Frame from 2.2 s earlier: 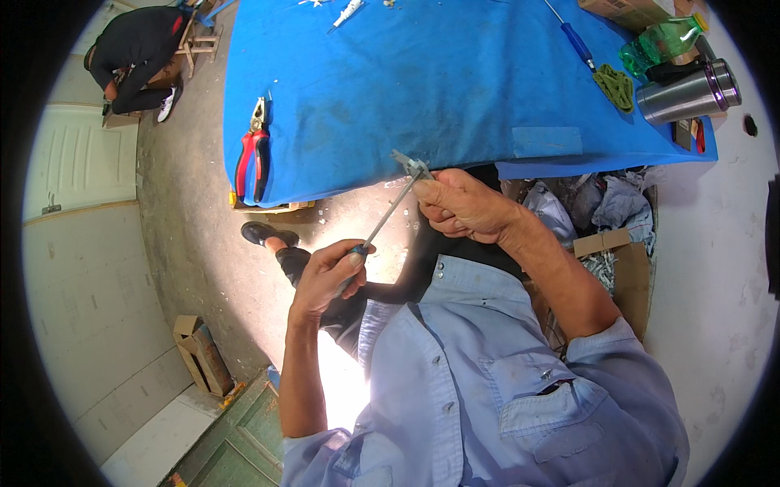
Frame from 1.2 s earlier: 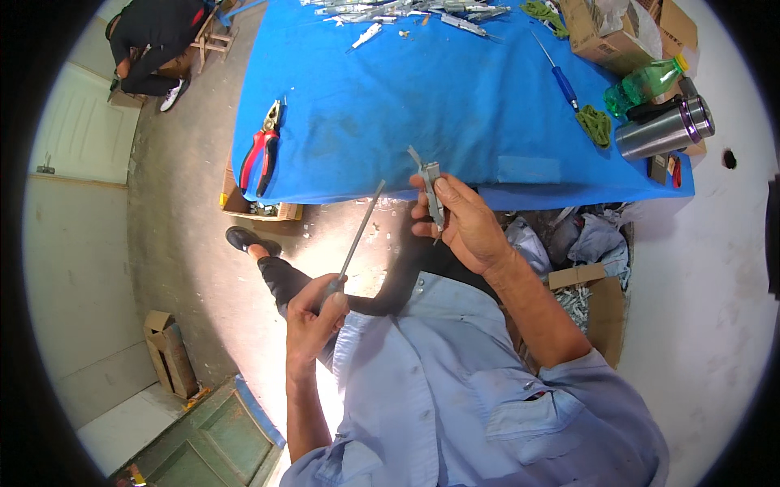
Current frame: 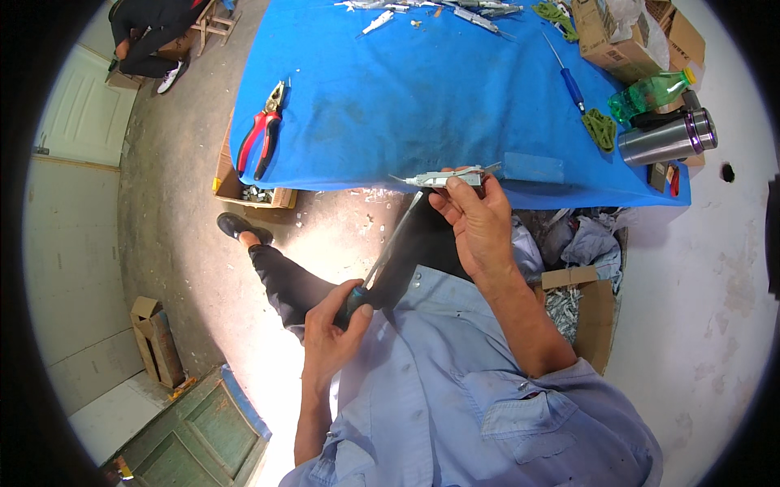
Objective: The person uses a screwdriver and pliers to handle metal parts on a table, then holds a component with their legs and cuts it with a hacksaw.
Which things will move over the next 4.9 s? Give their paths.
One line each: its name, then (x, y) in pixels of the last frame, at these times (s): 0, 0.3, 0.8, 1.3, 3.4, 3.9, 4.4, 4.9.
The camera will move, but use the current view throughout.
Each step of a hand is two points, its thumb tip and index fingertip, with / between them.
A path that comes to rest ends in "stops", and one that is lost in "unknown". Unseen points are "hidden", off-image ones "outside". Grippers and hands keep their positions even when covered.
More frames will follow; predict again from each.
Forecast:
long screwdriver with dark teal handle: (377, 265) (376, 262) (370, 258) (371, 258) (375, 263) (378, 255) (350, 242) (368, 251)
left hand: (369, 308)/(359, 285) (369, 304)/(358, 282) (363, 299)/(354, 277) (362, 303)/(354, 282) (364, 304)/(357, 286) (367, 298)/(358, 278) (332, 272)/(326, 262) (353, 297)/(345, 270)
right hand: (453, 179)/(455, 170) (449, 179)/(453, 174) (444, 183)/(447, 177) (439, 188)/(445, 181) (435, 185)/(441, 182) (433, 187)/(441, 183) stops

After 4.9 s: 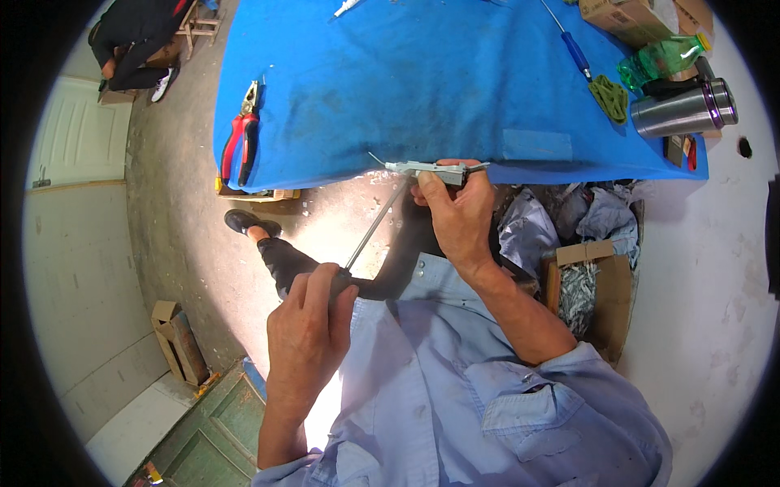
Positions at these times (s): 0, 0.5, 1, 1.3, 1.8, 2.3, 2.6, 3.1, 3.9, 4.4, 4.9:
long screwdriver with dark teal handle: (360, 248) (349, 247) (353, 251) (343, 231) (312, 210) (327, 210) (343, 236) (343, 233) (293, 172) (309, 175) (356, 233)
gray-white component with metal pin: (427, 170) (425, 168) (425, 161) (428, 151) (429, 149) (433, 145) (434, 146) (432, 149) stops
left hand: (347, 297)/(336, 270) (321, 307)/(334, 280) (338, 307)/(341, 281) (319, 288)/(323, 258) (285, 251)/(285, 223) (297, 259)/(298, 228) (328, 290)/(328, 266) (327, 283)/(330, 258) (258, 200)/(269, 171) (262, 213)/(274, 183) (343, 278)/(332, 242)
right hand: (423, 174)/(436, 167) (420, 173)/(434, 167) (420, 160)/(430, 156) (422, 153)/(437, 146) (421, 153)/(436, 142) (425, 147)/(440, 141) (431, 140)/(441, 141) (428, 144)/(439, 143) (425, 150)/(440, 143) (426, 150)/(440, 143) (438, 149)/(446, 146)

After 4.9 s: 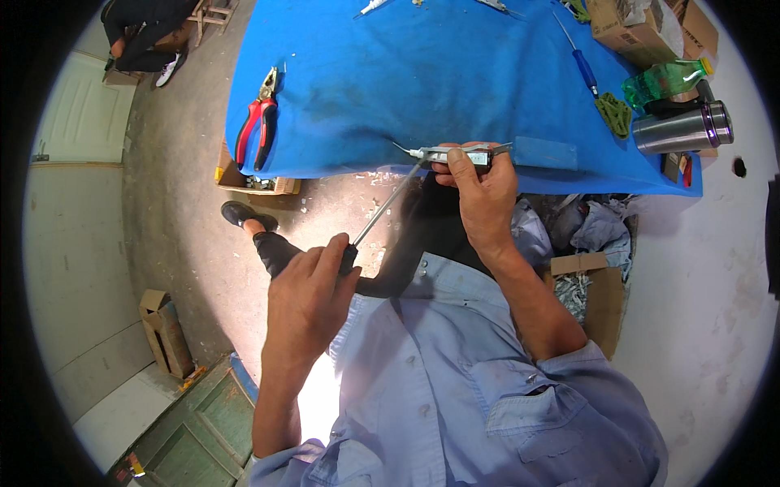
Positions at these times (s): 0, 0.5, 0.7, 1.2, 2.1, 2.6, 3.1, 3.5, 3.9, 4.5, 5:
long screwdriver with dark teal handle: (368, 226) (395, 226) (407, 221) (412, 220) (364, 225) (393, 249) (385, 241) (361, 232) (344, 212) (343, 217) (364, 228)
left hand: (351, 272)/(344, 234) (393, 271)/(380, 240) (414, 266)/(400, 237) (423, 270)/(414, 241) (381, 274)/(365, 248) (393, 295)/(380, 266) (384, 289)/(372, 253) (350, 275)/(338, 243) (322, 249)/(317, 217) (320, 255)/(317, 222) (348, 268)/(340, 233)
right hand: (453, 150)/(459, 148) (455, 145)/(460, 149) (454, 143)/(458, 148) (456, 145)/(460, 148) (454, 157)/(454, 157) (453, 156)/(454, 157) (437, 167)/(446, 159) (436, 174)/(444, 158) (436, 173)/(444, 154) (441, 170)/(449, 150) (450, 158)/(453, 143)

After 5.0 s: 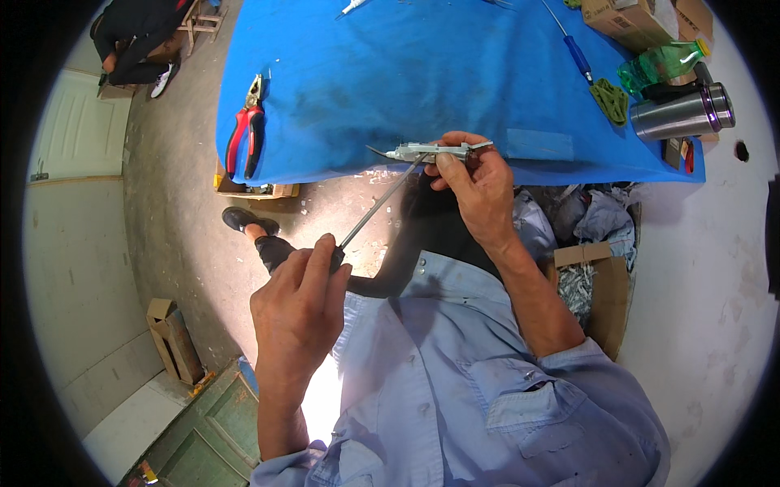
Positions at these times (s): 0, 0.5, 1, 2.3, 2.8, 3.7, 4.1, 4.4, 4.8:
long screwdriver with dark teal handle: (355, 231) (352, 224) (331, 192) (294, 224) (305, 228) (314, 195) (316, 193) (320, 179) (323, 189)
gray-white component with metal pin: (429, 152) (425, 151) (425, 152) (390, 189) (530, 210) (565, 305) (585, 339) (571, 303) (547, 244)
left hand: (341, 272)/(331, 238) (337, 272)/(331, 233) (306, 221)/(306, 197) (288, 270)/(284, 253) (300, 273)/(296, 254) (309, 243)/(302, 223) (311, 240)/(305, 219) (314, 230)/(308, 208) (323, 234)/(314, 215)
right hand: (440, 155)/(443, 139) (439, 155)/(441, 139) (438, 160)/(438, 139) (411, 182)/(402, 171) (548, 190)/(542, 189) (572, 288)/(574, 298) (591, 331)/(591, 339) (583, 290)/(577, 299) (569, 232)/(558, 227)

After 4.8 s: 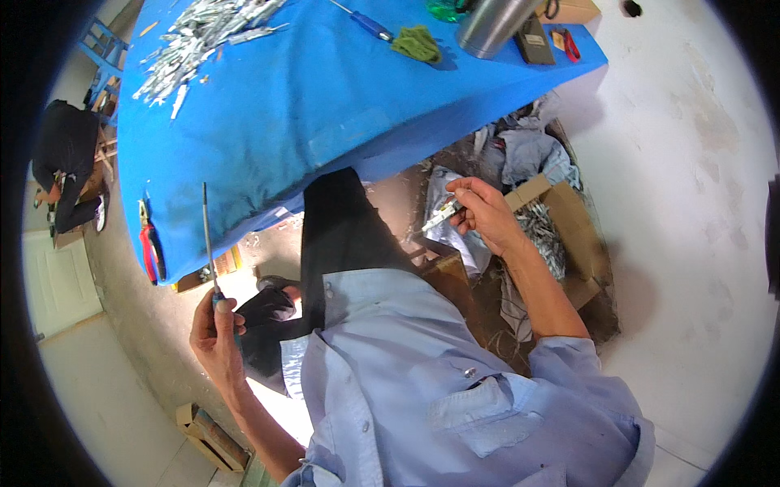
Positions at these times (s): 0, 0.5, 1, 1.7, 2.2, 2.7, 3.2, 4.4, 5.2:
long screwdriver with dark teal handle: (212, 265) (202, 248) (176, 200) (174, 172) (167, 180) stops
gray-white component with metal pin: (442, 214) (343, 194) (279, 146) (220, 113) (219, 117) (219, 102) (218, 96) (229, 97) (233, 91)
left hand: (223, 301)/(218, 287) (213, 285)/(205, 272) (185, 235)/(171, 225) (182, 208)/(166, 197) (176, 213)/(159, 202) (175, 213)/(159, 204) (175, 212)/(159, 203) stops
right hand: (457, 191)/(448, 191) (369, 181)/(353, 172) (302, 144)/(291, 132) (232, 113)/(226, 101) (225, 120)/(223, 104) (220, 110)/(221, 91) (219, 100)/(218, 77) (232, 86)/(234, 70) (245, 57)/(233, 77)

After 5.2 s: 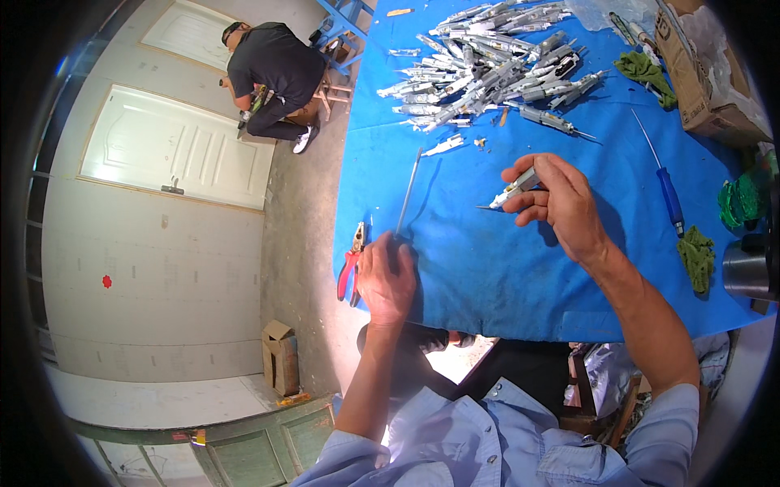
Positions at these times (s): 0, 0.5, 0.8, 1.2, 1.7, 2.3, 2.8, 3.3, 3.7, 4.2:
long screwdriver with dark teal handle: (402, 213) (402, 212) (401, 214) (402, 213) (400, 213) (401, 214) (406, 215) (418, 219) (419, 216) (408, 208)
gray-white component with metal pin: (513, 190) (514, 190) (511, 188) (508, 192) (505, 198) (507, 200) (504, 206) (519, 212) (525, 205) (565, 280)
left hand: (399, 248)/(387, 234) (401, 248)/(387, 233) (400, 249)/(387, 235) (399, 249)/(386, 233) (399, 248)/(386, 234) (400, 249)/(386, 234) (404, 250)/(390, 235) (417, 257)/(401, 237) (421, 244)/(406, 227) (408, 237)/(394, 221)
right hand: (540, 158)/(516, 168) (541, 163)/(513, 170) (537, 164)/(510, 168) (528, 173)/(509, 170) (524, 175)/(502, 179) (516, 193)/(499, 185) (515, 200)/(510, 183) (531, 208)/(527, 192) (531, 205)/(531, 195) (570, 284)/(574, 272)

